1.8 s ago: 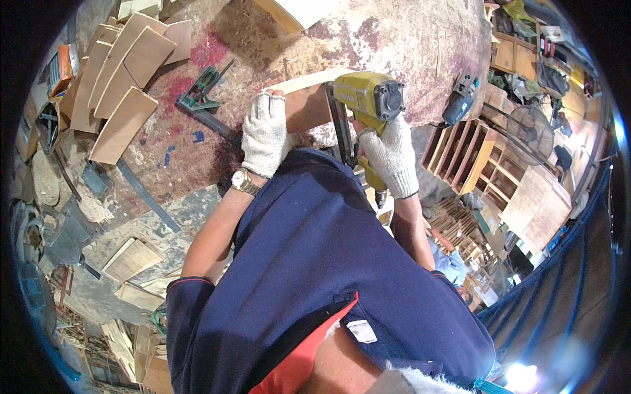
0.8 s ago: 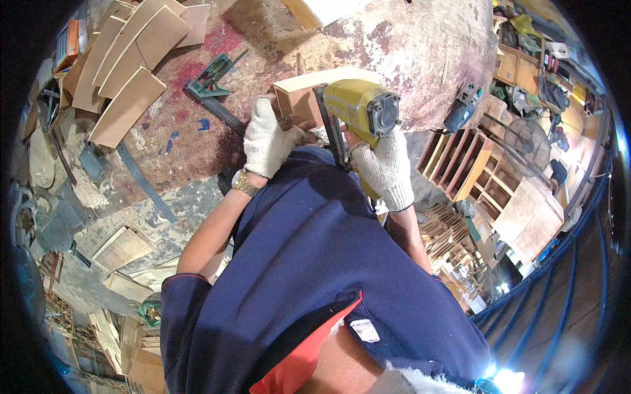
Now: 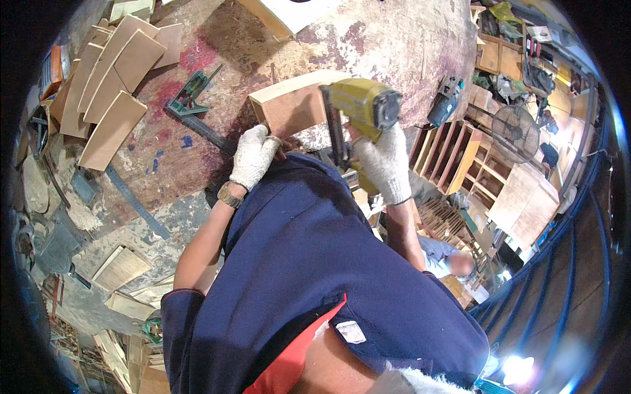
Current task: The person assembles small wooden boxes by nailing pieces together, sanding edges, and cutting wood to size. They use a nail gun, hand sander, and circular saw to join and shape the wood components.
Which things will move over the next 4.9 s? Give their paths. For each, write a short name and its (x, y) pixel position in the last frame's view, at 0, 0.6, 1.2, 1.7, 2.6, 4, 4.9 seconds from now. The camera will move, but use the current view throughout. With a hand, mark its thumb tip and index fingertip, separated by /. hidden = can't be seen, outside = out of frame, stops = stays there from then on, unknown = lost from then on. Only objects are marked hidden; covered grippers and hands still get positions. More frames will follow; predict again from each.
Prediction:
yellow pneumatic nail gun: (361, 116) (370, 107) (394, 106) (387, 78) (394, 91) stops
open-sided small wooden box: (294, 103) (300, 103) (304, 102) (305, 85) (288, 86) (285, 81) (285, 81)
left hand: (281, 131)/(271, 143) (280, 127)/(273, 145) (267, 114)/(272, 121) (269, 95)/(273, 85) (278, 125)/(286, 129) (206, 93)/(192, 91) (309, 145)/(297, 122)
right hand: (352, 128)/(357, 111) (361, 116)/(367, 101) (386, 111)/(389, 98) (372, 85)/(390, 72) (314, 94)/(317, 78) (337, 67)/(326, 62) (309, 149)/(309, 123)

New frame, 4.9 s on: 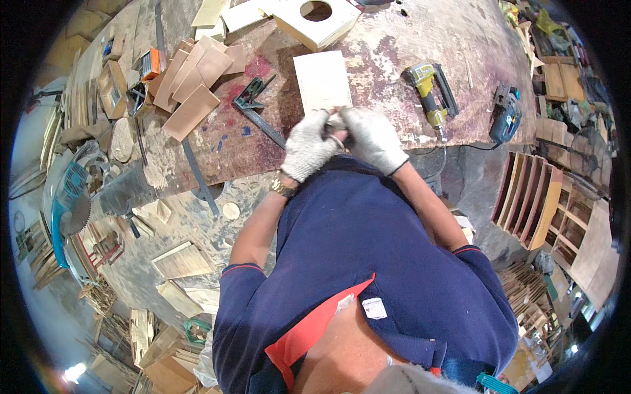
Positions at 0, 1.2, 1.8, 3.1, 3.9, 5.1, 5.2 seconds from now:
open-sided small wooden box: (322, 82) (329, 111) (334, 103) (334, 108) (334, 100) (363, 95) (367, 93)
rectangular metal tube block: hidden (365, 85) (365, 90) (363, 100) (353, 97) (363, 94) (367, 92)
left hand: (340, 134)/(330, 114) (301, 111)/(316, 106) (304, 110)/(312, 107) (300, 114)/(311, 109) (300, 106)/(316, 103) (331, 106)/(328, 97) (340, 104)/(338, 98)
right hand: (344, 142)/(340, 114) (356, 103)/(377, 86) (383, 101)/(386, 89) (361, 127)/(377, 111) (399, 100)/(405, 92) (435, 136)/(438, 141) (437, 138)/(437, 143)

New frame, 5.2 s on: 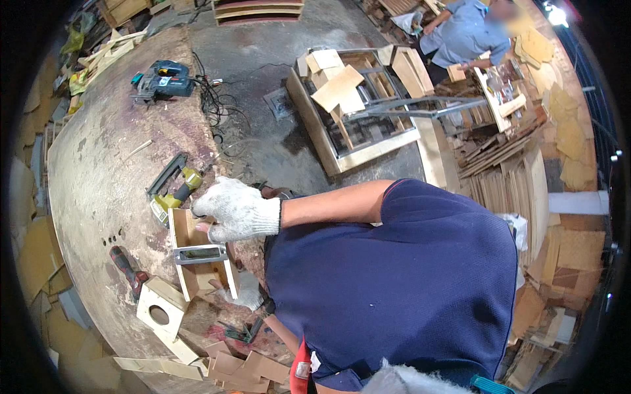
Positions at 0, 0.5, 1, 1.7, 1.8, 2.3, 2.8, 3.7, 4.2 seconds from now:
open-sided small wooden box: (201, 254) (204, 240) (214, 233) (216, 227) (212, 234) (206, 228) (213, 232) (225, 279) (233, 288)
rectangular metal tube block: (200, 254) (201, 238) (216, 231) (218, 221) (214, 229) (202, 225) (207, 231) (209, 264) (181, 220)
left hand: (219, 281)/(216, 273) (206, 269)/(210, 249) (216, 274)/(218, 251) (244, 257)/(221, 259) (240, 260)/(219, 261) (210, 260)/(214, 243) (246, 250)/(220, 255) (242, 302)/(235, 289) (255, 311)/(247, 308)
right hand: (203, 231)/(208, 219) (213, 216)/(220, 203) (218, 183)/(221, 174) (219, 189)/(219, 179) (220, 196)/(217, 185) (225, 212)/(227, 198) (226, 222)/(231, 209) (221, 275)/(209, 259) (190, 230)/(181, 214)

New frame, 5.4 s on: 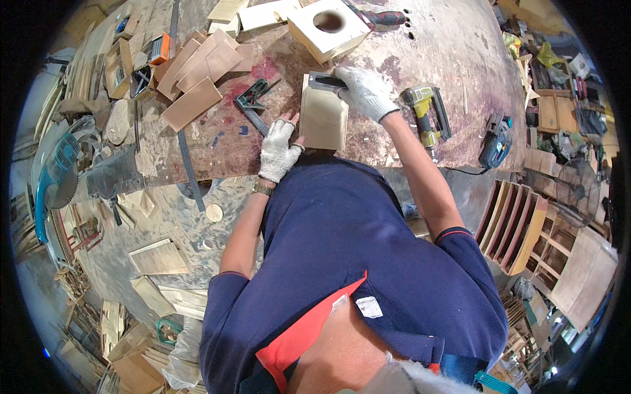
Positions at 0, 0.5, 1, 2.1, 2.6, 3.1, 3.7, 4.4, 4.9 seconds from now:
rectangular metal tube block: (327, 83) (327, 84) (326, 85) (382, 84) (372, 82) (377, 77) stops
left hand: (303, 138)/(296, 114) (302, 109)/(292, 90) (306, 94)/(304, 74) (274, 130)/(260, 118) (290, 134)/(276, 111) (290, 135)/(276, 113) (250, 11)/(232, 0) outside unknown
right hand: (340, 91)/(339, 78) (370, 89)/(372, 86) (340, 98)/(346, 86) (387, 95)/(384, 99) (380, 94)/(374, 100) (388, 102)/(382, 103) (303, 128)/(325, 87) (316, 132)/(326, 99) (316, 119)/(327, 90)

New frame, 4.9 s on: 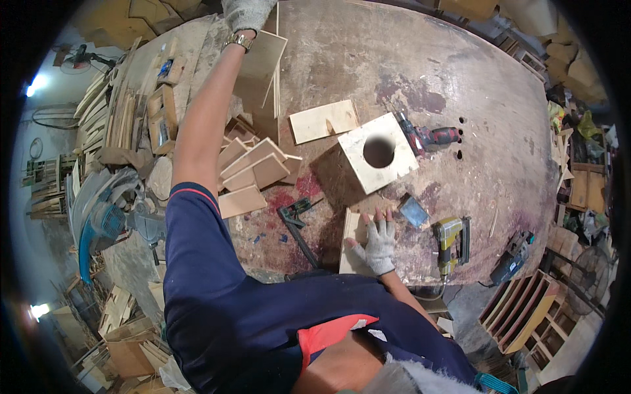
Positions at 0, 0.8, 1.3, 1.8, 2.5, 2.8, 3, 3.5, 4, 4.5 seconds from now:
open-sided small wooden box: (359, 242) (385, 234) (412, 252) (413, 251) (413, 251) (413, 251) (406, 248) (404, 251) (407, 265) (409, 268)
long plywood strip: (258, 54) (95, 235) (229, 259) (223, 245) (272, 240) (282, 237) (280, 232) (278, 244) (311, 261) (306, 273)
metal try square with green handle: (294, 219) (294, 219) (294, 219) (296, 226) (477, 250) (469, 284) stops
left hand: outside (98, 224)/(85, 215) (192, 288)/(192, 273) (192, 289)/(195, 277) (220, 257)/(231, 249) (226, 241)/(236, 235) (229, 237)/(234, 232) (323, 240)/(312, 214) (314, 244)/(318, 247) (315, 244)/(306, 251)
right hand: (350, 239)/(365, 213) (395, 222)/(419, 212) (405, 251)/(416, 247) (307, 247)/(313, 235) (463, 241)/(470, 240) (448, 242)/(466, 232) (410, 264)/(427, 232) (403, 265)/(420, 236) (396, 284)/(425, 257) (403, 288)/(430, 256)

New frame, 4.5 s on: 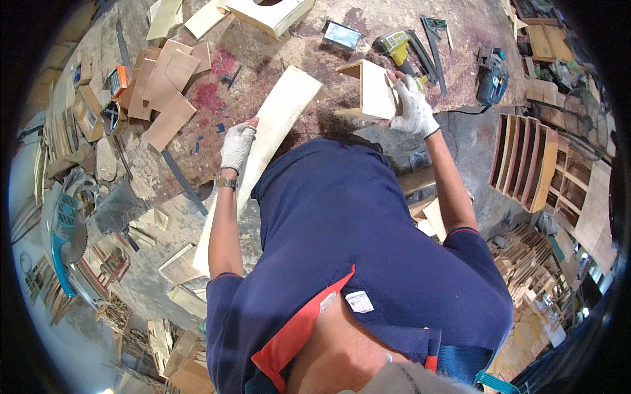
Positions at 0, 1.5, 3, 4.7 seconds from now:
open-sided small wooden box: (369, 91) (334, 70) (299, 68) (297, 71)
long plywood strip: (258, 153) (244, 181) (235, 159) (242, 167)
left hand: (255, 117)/(253, 136) (250, 148)/(245, 159) (277, 122)/(266, 132) (283, 124)/(268, 135)
right hand: (379, 123)/(387, 71) (348, 68)/(355, 63) (337, 95)/(339, 88) (342, 108)/(340, 106)

